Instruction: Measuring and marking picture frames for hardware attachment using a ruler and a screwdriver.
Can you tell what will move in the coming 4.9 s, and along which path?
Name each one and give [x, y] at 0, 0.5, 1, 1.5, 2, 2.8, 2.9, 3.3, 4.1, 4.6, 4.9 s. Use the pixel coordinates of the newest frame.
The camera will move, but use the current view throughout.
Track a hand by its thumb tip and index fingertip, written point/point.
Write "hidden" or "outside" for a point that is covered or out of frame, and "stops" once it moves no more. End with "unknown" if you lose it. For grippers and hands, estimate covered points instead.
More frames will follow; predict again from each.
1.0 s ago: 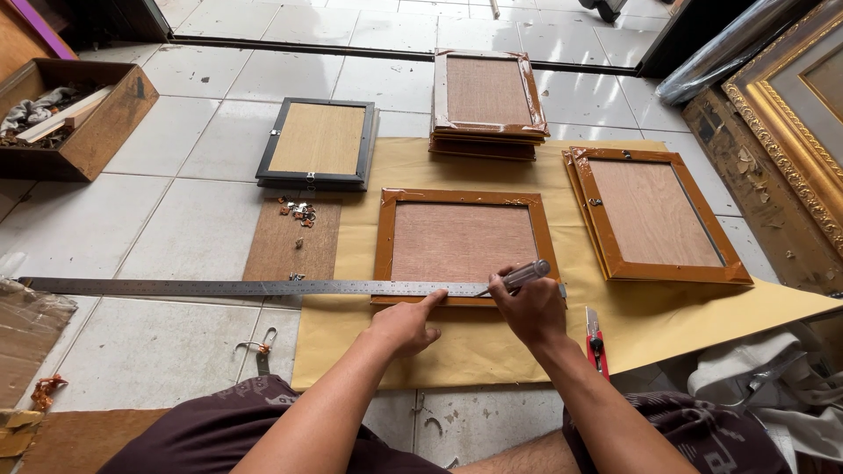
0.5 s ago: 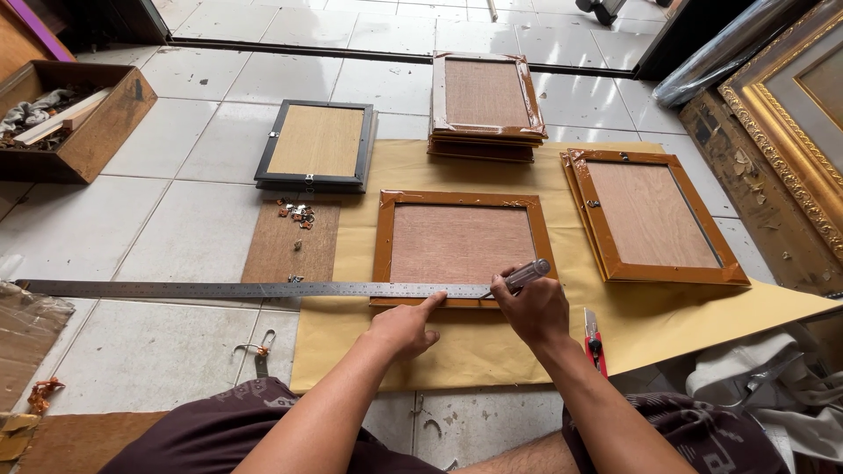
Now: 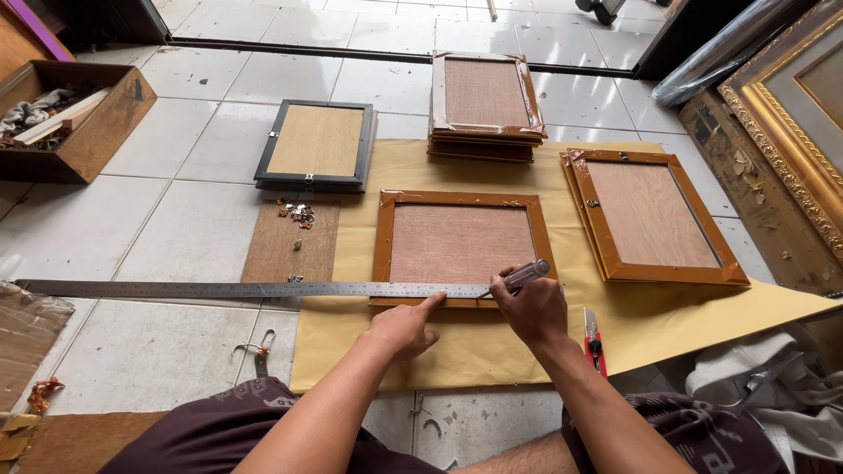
right hand: [496, 280]/[499, 281] [492, 282]/[494, 280] [498, 278]/[499, 277] [494, 282]/[495, 281] [492, 281]/[495, 280] [507, 269]/[514, 289] [504, 269]/[512, 288] [504, 272]/[506, 280] [494, 276]/[498, 277] [489, 280]/[492, 279] [478, 280]/[479, 285]

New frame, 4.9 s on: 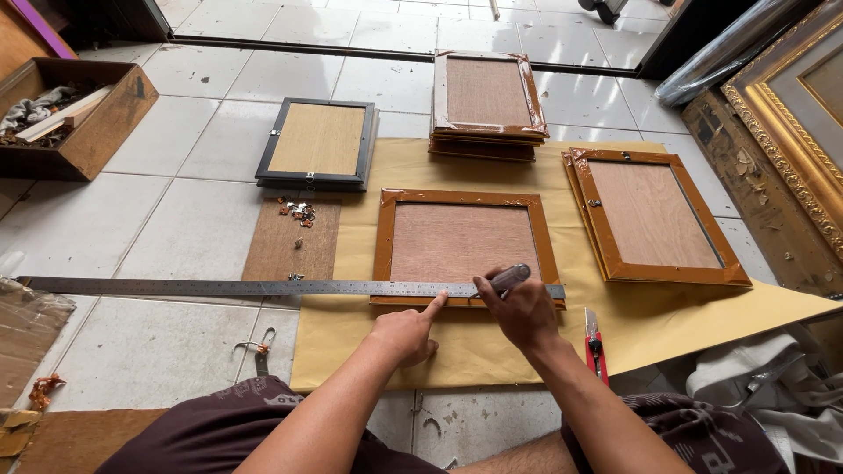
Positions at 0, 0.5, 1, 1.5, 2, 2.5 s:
long steel ruler: [292, 288] [292, 288] [294, 288] [293, 287] [290, 290] [287, 308]
clear-handled screwdriver: [503, 282] [510, 270] [500, 271] [513, 280] [546, 295] [529, 296]
left hand: [435, 343]/[441, 296] [435, 344]/[441, 296] [435, 344]/[441, 294] [432, 346]/[439, 296] [424, 336]/[429, 298] [367, 312]/[361, 283]
right hand: [479, 280]/[480, 285] [485, 271]/[484, 284] [474, 275]/[476, 297] [488, 277]/[482, 291] [515, 285]/[512, 300] [519, 306]/[512, 298]

